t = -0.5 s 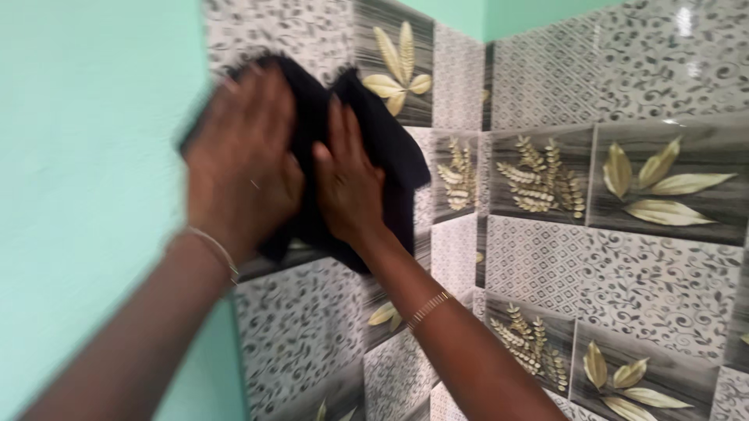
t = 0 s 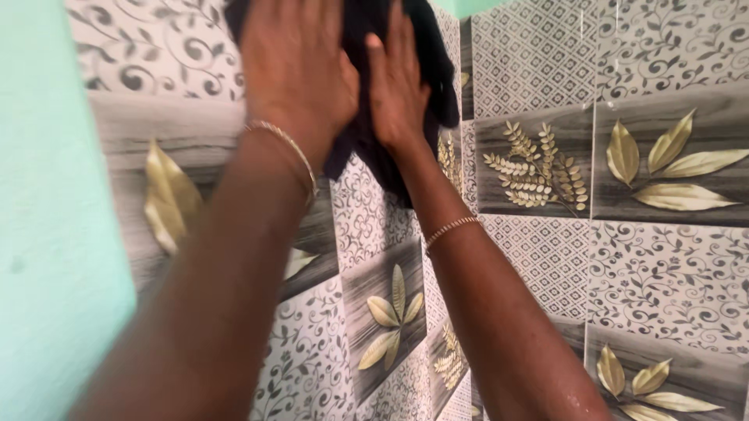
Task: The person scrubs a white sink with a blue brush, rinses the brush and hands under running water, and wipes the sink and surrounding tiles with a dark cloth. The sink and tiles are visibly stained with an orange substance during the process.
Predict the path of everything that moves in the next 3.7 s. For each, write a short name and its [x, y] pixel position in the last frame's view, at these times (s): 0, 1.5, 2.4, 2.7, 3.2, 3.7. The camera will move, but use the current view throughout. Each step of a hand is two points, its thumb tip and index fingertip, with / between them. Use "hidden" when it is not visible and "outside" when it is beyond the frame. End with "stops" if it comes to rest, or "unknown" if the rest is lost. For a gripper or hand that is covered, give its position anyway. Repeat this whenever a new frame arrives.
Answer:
dark cloth: [365, 82] [391, 395] [382, 321] [428, 389] outside outside
left hand: [347, 54]/outside outside/[377, 384] [418, 337]/[392, 287] [436, 392]/[436, 356] outside/[443, 409] outside
right hand: [375, 46]/[401, 9] [405, 366]/[420, 328] [358, 378]/[374, 349] [404, 400]/[415, 371] outside/[434, 405] outside

